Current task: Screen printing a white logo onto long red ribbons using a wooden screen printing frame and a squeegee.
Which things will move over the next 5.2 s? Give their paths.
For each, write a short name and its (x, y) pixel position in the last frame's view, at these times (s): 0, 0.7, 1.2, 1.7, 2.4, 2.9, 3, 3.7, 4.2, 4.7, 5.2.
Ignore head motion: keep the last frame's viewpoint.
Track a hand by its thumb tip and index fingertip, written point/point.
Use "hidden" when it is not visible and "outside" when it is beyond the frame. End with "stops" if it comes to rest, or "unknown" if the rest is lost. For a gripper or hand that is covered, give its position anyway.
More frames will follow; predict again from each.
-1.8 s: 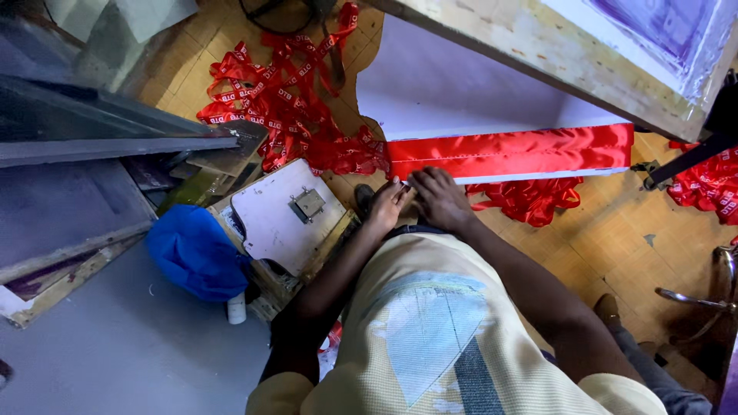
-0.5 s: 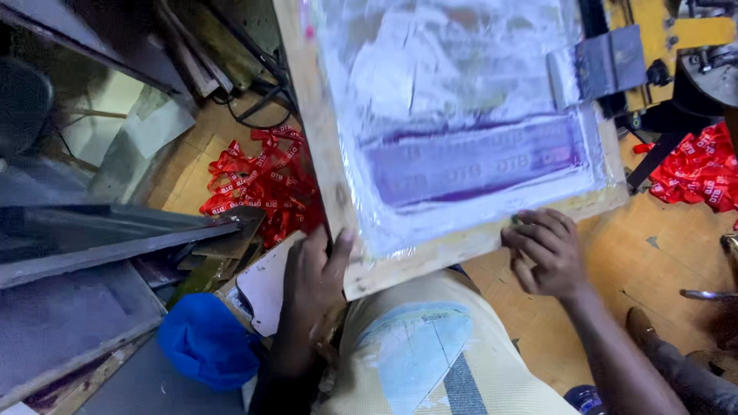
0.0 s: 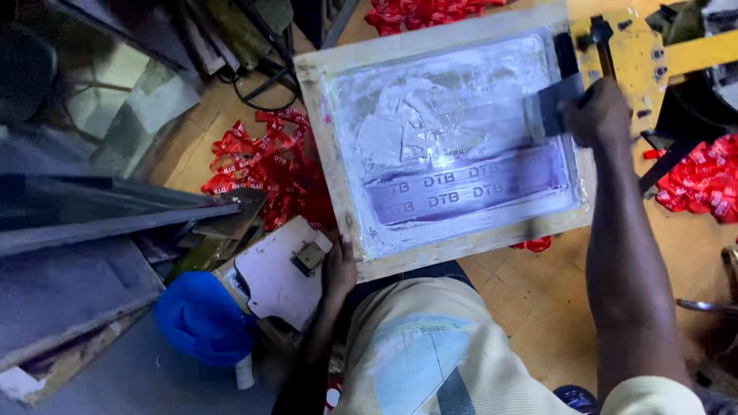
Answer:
wooden screen printing frame: (447, 141) (446, 139) (440, 141) (449, 148) (439, 147) (441, 143) (441, 142) (444, 141) (438, 145) (442, 145) (475, 138)
small dark squeegee: (556, 110) (485, 180) (541, 161) (374, 197) (531, 167) (430, 183) (396, 188) (365, 196) (520, 114) (504, 131) (504, 131)
left hand: (345, 235)/(350, 234) (355, 228)/(361, 237) (354, 229)/(359, 233) (356, 229)/(365, 236) (352, 227)/(360, 233) (352, 227)/(361, 234) (353, 226)/(361, 235) (357, 227)/(364, 235) (349, 229)/(358, 239) (346, 234)/(349, 254) (356, 224)/(365, 223)
right hand: (562, 103)/(588, 102) (494, 190)/(494, 180) (549, 172)/(563, 165) (407, 211)/(413, 199) (552, 167)/(567, 164) (467, 199)/(478, 185) (440, 204)/(447, 190) (417, 204)/(426, 196) (539, 108)/(557, 99) (473, 216)/(478, 210) (475, 236)/(473, 238)

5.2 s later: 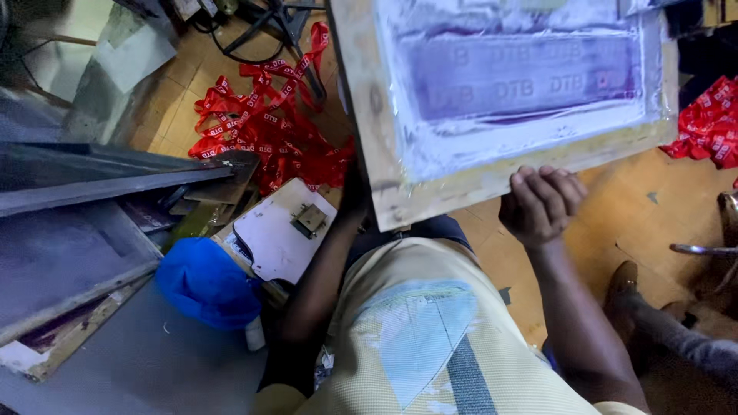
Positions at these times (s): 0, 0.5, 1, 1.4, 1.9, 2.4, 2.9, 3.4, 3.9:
wooden screen printing frame: (513, 63) (525, 68) (540, 26) outside stops
long red ribbon: hidden (495, 138) (495, 138) (495, 138) (510, 139) (523, 139) (497, 141) (450, 156) (446, 156)
left hand: (374, 173)/(381, 173) (403, 196)/(405, 200) (402, 183)/(404, 190) (390, 176)/(396, 174) (394, 180)/(395, 178) (404, 171)/(408, 170) (285, 191)/(285, 189) (250, 210)/(247, 214) (249, 210)/(246, 213)
right hand: (511, 176)/(510, 178) (542, 158)/(561, 144) (601, 123)/(601, 114) (640, 116)/(645, 113) (628, 105)/(601, 111) (639, 118)/(645, 127) (690, 108)/(688, 106) (606, 116)/(612, 120) (599, 114)/(617, 130)

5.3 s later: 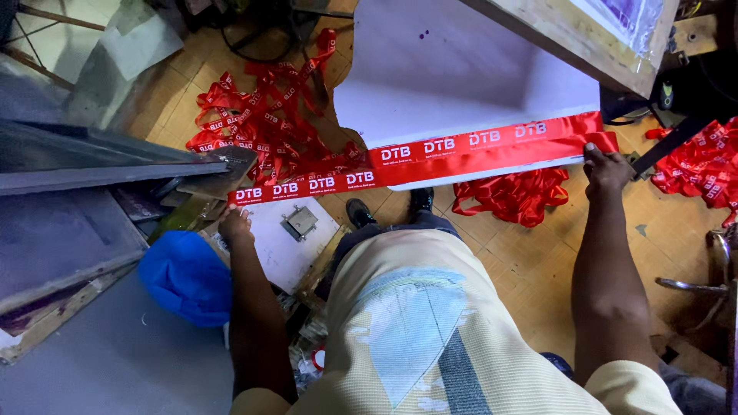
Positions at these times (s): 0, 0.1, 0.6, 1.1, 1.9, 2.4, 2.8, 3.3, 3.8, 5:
long red ribbon: (427, 171) (425, 169) (467, 161) (488, 165) stops
long red ribbon: (484, 139) (484, 139) (484, 139) (484, 139) (491, 145) (500, 140) (510, 168) (437, 170) (428, 180) (426, 171)
left hand: (237, 205)/(236, 204) (241, 203)/(240, 205) (392, 190)/(394, 175) (352, 175)/(358, 177) (350, 171)/(364, 174) (374, 172)/(373, 181) (329, 173)/(331, 174) (247, 210)/(244, 210) (237, 216)/(235, 219) (228, 204)/(233, 208)
right hand: (590, 146)/(607, 154) (595, 151)/(609, 151) (446, 182)/(443, 173) (587, 146)/(592, 146) (618, 128)/(629, 134) (625, 146)/(631, 149) (683, 170)/(684, 177) (615, 133)/(622, 140) (600, 140)/(613, 151) (601, 175)/(606, 171)

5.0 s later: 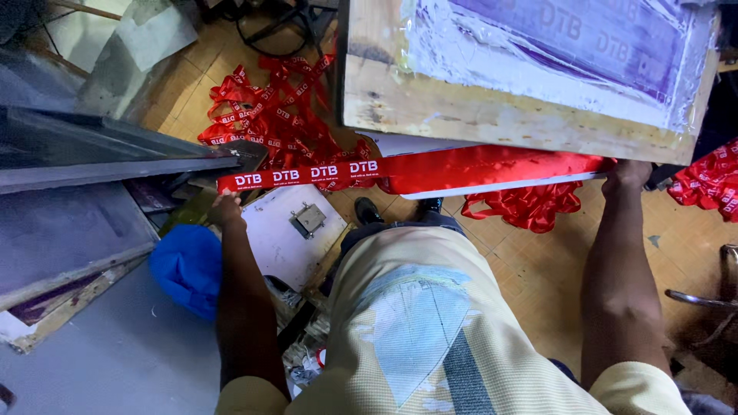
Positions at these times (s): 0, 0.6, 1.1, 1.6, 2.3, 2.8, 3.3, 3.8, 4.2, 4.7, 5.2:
wooden screen printing frame: (542, 58) (542, 58) (542, 58) (542, 58) (531, 15) (484, 37) (452, 103) (471, 90) (476, 88) (473, 92) (454, 104)
small dark squeegee: hidden outside outside outside outside outside (562, 61) (445, 29) (421, 43) (477, 73) (573, 119)
long red ribbon: (427, 164) (415, 169) (335, 161) hidden hidden hidden hidden hidden hidden hidden hidden
left hand: (228, 190)/(232, 194) (228, 184)/(232, 187) (274, 174)/(275, 178) (379, 187)/(366, 158) (361, 160)/(359, 150) (336, 150)/(335, 171) (336, 185)/(341, 199) (345, 177)/(349, 190) stops
right hand: (610, 181)/(616, 177) (564, 184)/(573, 186) (467, 191)/(478, 198) (460, 187)/(468, 182) (496, 136)/(490, 135) (466, 190)/(469, 167) (565, 66)/(582, 76) (446, 51)/(462, 39) (445, 53)/(429, 42) (493, 90)/(485, 80) (565, 136)/(576, 124)

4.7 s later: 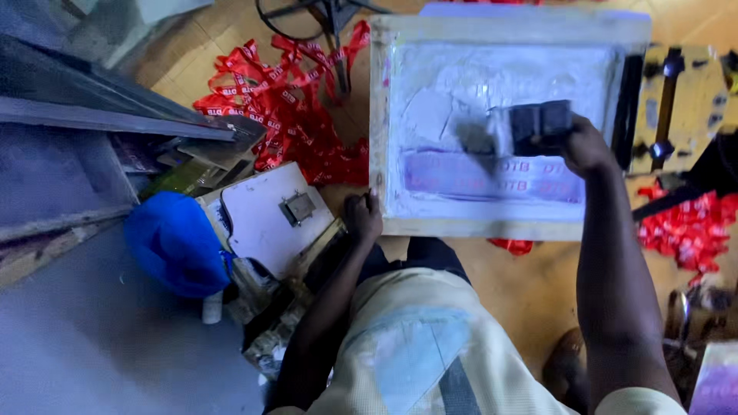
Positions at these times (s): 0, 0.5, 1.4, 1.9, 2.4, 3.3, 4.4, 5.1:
wooden screen printing frame: (505, 127) (484, 134) (492, 130) (492, 130) (483, 127) (488, 132) (486, 135) (565, 141)
small dark squeegee: (533, 127) (605, 182) (569, 170) (403, 164) (573, 175) (401, 172) (614, 129) outside
left hand: (374, 193)/(376, 212) (373, 195)/(371, 206) (374, 192)/(375, 205) (372, 195)/(380, 205) (372, 193)/(376, 203) (376, 197)/(376, 208) (369, 201)/(371, 210) (378, 199)/(378, 235)
right hand: (538, 141)/(532, 129) (590, 192)/(602, 182) (565, 183)/(578, 181) (403, 196)/(414, 180) (569, 186)/(586, 186) (415, 192)/(426, 178) (614, 133)/(643, 108) (502, 266)/(506, 268)

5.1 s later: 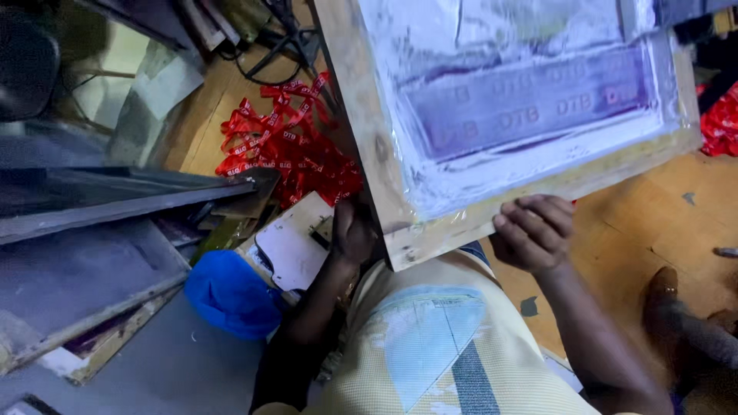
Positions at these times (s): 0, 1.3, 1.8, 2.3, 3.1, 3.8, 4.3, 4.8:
wooden screen printing frame: (507, 81) (574, 39) stops
long red ribbon: hidden (474, 173) (511, 165) (515, 169) (538, 173) (461, 160) (440, 177) (434, 178)
left hand: (362, 194)/(373, 228) (411, 201)/(413, 200) (407, 204)/(410, 201) (416, 212)/(413, 204) (421, 192)/(422, 188) (289, 218)/(288, 219) (268, 232)/(266, 229) (259, 233)/(261, 229)
right hand: (490, 219)/(494, 220) (629, 167)/(633, 170) (655, 142)/(629, 140) (649, 145)/(666, 151) (684, 163)/(699, 175) (628, 129)/(638, 124) (611, 132)/(622, 145) (612, 131)/(627, 138)

